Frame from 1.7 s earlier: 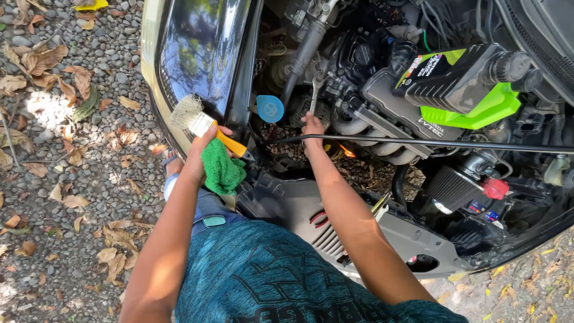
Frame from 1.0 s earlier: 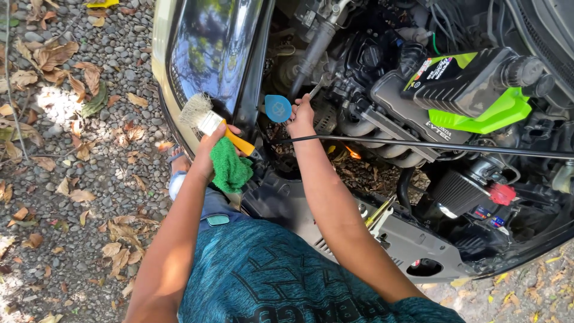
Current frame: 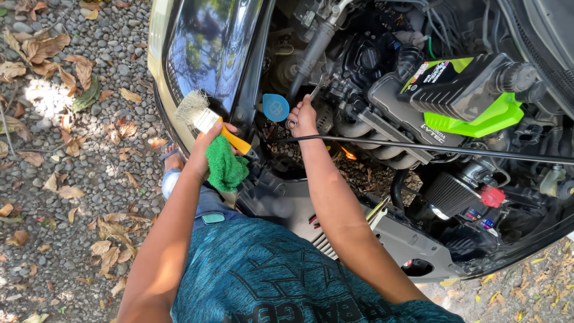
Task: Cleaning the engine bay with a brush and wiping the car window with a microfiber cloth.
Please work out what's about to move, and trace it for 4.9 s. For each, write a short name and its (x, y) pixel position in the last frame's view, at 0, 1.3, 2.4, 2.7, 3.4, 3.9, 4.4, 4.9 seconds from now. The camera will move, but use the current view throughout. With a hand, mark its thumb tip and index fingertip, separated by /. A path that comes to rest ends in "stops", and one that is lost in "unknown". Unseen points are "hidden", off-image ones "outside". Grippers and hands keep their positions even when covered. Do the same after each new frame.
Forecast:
silver combination wrench: (309, 99) (318, 96) (351, 192) (351, 205) (320, 166) (346, 147) (334, 113) (326, 109)
yellow-handled paintbrush: (211, 123) (214, 125) (221, 137) (288, 176) (303, 179) (229, 120) (228, 131) (228, 133)
green microfiber cloth: (225, 166) (227, 167) (237, 177) (270, 216) (286, 220) (250, 170) stops
left hand: (220, 123)/(236, 130) (223, 124)/(239, 130) (239, 140)/(248, 147) (305, 194)/(315, 179) (326, 188)/(325, 194) (245, 131)/(247, 132) (250, 127)/(246, 125) (252, 129)/(248, 127)
right hand: (309, 97)/(299, 106) (315, 104)/(302, 115) (373, 214)/(350, 195) (357, 227)/(347, 204) (326, 191)/(316, 184) (348, 166)/(339, 163) (336, 123)/(334, 121) (324, 121)/(332, 111)

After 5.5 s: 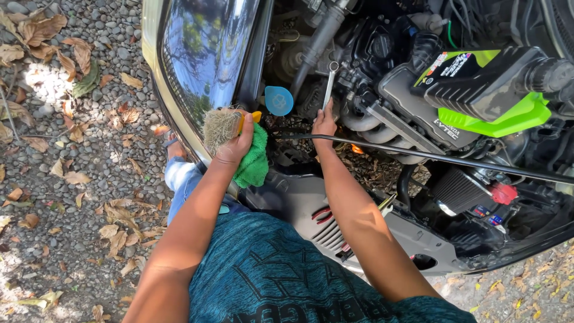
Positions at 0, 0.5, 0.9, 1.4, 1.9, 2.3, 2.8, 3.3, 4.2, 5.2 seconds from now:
right hand: (322, 110)/(333, 98) (326, 107)/(336, 94) (329, 108)/(339, 93) (327, 106)/(340, 93) (333, 99)/(328, 102) (332, 97)/(325, 107) (333, 99)/(324, 112) (333, 99)/(327, 115) (331, 98)/(327, 109) (329, 105)/(321, 117)

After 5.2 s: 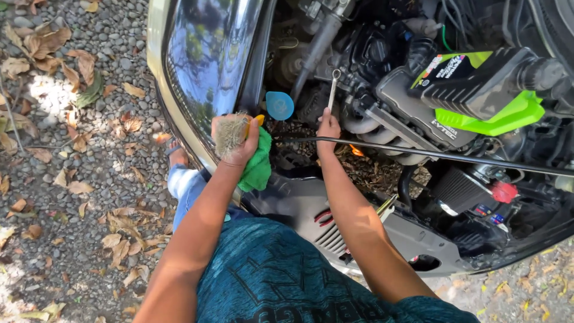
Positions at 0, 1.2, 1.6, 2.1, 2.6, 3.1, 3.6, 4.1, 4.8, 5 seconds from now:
silver combination wrench: (330, 103) (328, 101) (331, 102) (329, 101) (331, 101) (330, 100) (337, 99) (359, 148) (352, 198) (355, 169)
yellow-handled paintbrush: (238, 130) (240, 128) (240, 129) (242, 129) (241, 130) (239, 130) (240, 128) (236, 117) (236, 54) (251, 65)
green microfiber cloth: (257, 164) (256, 164) (257, 164) (257, 164) (257, 164) (258, 162) (260, 163) (258, 158) (257, 125) (261, 129)
left hand: (257, 122)/(254, 126) (258, 121)/(253, 126) (258, 121)/(254, 126) (261, 121)/(254, 125) (261, 121)/(255, 124) (258, 121)/(252, 124) (261, 122)/(256, 124) (253, 114)/(246, 113) (259, 59)/(235, 83) (271, 71)/(251, 62)
right hand: (327, 109)/(319, 121) (326, 104)/(320, 118) (329, 106)/(324, 120) (326, 102)/(320, 119) (328, 103)/(325, 116) (328, 102)/(326, 118) (334, 101)/(327, 116) (356, 161)/(353, 163) (361, 215)/(341, 211) (362, 190)/(348, 179)

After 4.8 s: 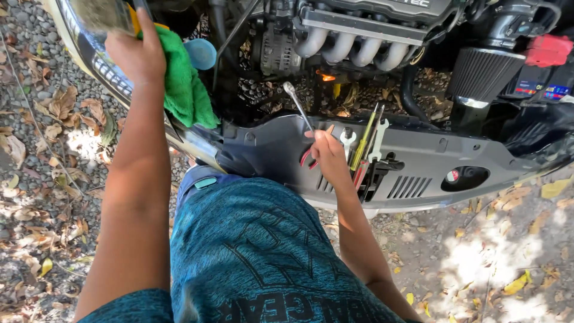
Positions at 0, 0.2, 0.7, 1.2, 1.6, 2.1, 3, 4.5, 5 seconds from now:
silver combination wrench: (305, 118) (300, 87) (250, 43) (251, 37) (251, 41) (249, 48) (256, 36) (245, 55) (247, 57)
yellow-handled paintbrush: (115, 14) (132, 18) (150, 20) (171, 19) (173, 21) (172, 22) (172, 21) (167, 20) (171, 24)
left hand: (140, 10)/(137, 46) (153, 15)/(134, 16) (156, 19)/(152, 10) (187, 42)/(153, 18) (188, 44)/(154, 20) (184, 43)/(156, 21) (184, 39)/(155, 20) (169, 38)/(152, 22) (181, 46)/(154, 21)
right hand: (319, 132)/(304, 139) (314, 105)/(301, 102) (259, 51)/(255, 53) (254, 40)/(252, 42) (252, 44)/(251, 44) (249, 51)/(247, 54) (254, 55)/(251, 53) (236, 43)/(235, 41) (237, 39)/(235, 35)

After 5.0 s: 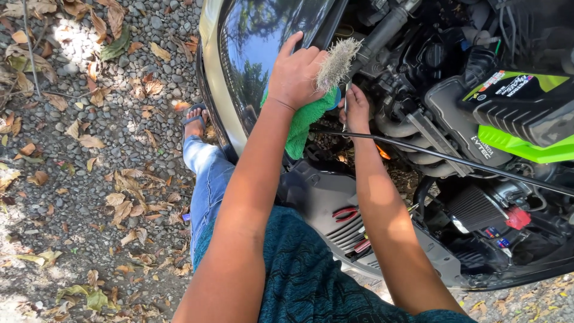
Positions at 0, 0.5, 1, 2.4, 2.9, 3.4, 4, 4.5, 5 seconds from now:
silver combination wrench: (345, 106) (345, 104) (344, 104) (353, 105) (359, 101) (367, 101) (368, 93) (364, 110) (387, 187)
yellow-handled paintbrush: (334, 66) (331, 68) (331, 67) (334, 67) (335, 65) (336, 66) (337, 66) (336, 65) (327, 57)
left hand: (323, 83)/(325, 57) (320, 70)/(325, 58) (324, 63)/(328, 60) (326, 67)/(332, 60) (336, 63)/(334, 56) (329, 62)/(331, 60) (330, 61)/(329, 62) (344, 65)/(335, 59) (342, 62)/(329, 66)
right hand: (349, 89)/(346, 82) (348, 88)/(345, 79) (347, 88)/(345, 80) (353, 89)/(348, 83) (356, 85)/(349, 84) (361, 90)/(362, 85) (361, 87)/(361, 83) (360, 99)/(354, 98) (371, 179)/(361, 173)

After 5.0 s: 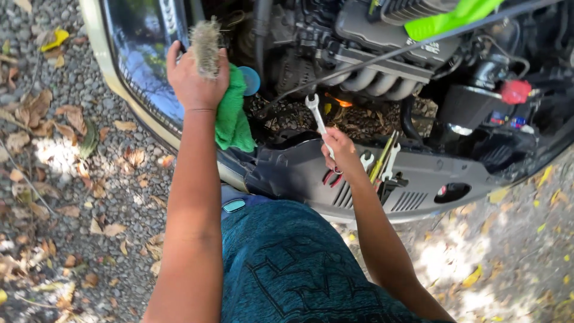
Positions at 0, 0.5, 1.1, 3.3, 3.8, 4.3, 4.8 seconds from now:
silver combination wrench: (324, 134) (334, 165) (355, 176) (495, 307) (495, 307) hidden hidden
yellow-handled paintbrush: (206, 52) (199, 52) (201, 161) (354, 160) (343, 169) (338, 187) (335, 205)
green microfiber cloth: (233, 112) (233, 115) (242, 182) (336, 197) (334, 215) (324, 234) (337, 247)
left hand: (220, 48)/(217, 59) (216, 48)/(200, 43) (238, 156)/(223, 150) (370, 175)/(367, 179) (365, 189)/(365, 191) (355, 207)/(354, 207) (346, 226)/(340, 225)
right hand: (324, 135)/(316, 134) (331, 162)/(324, 163) (349, 176)/(338, 168) outside (343, 201)/(331, 191) (336, 211)/(324, 204) (344, 224)/(341, 219)

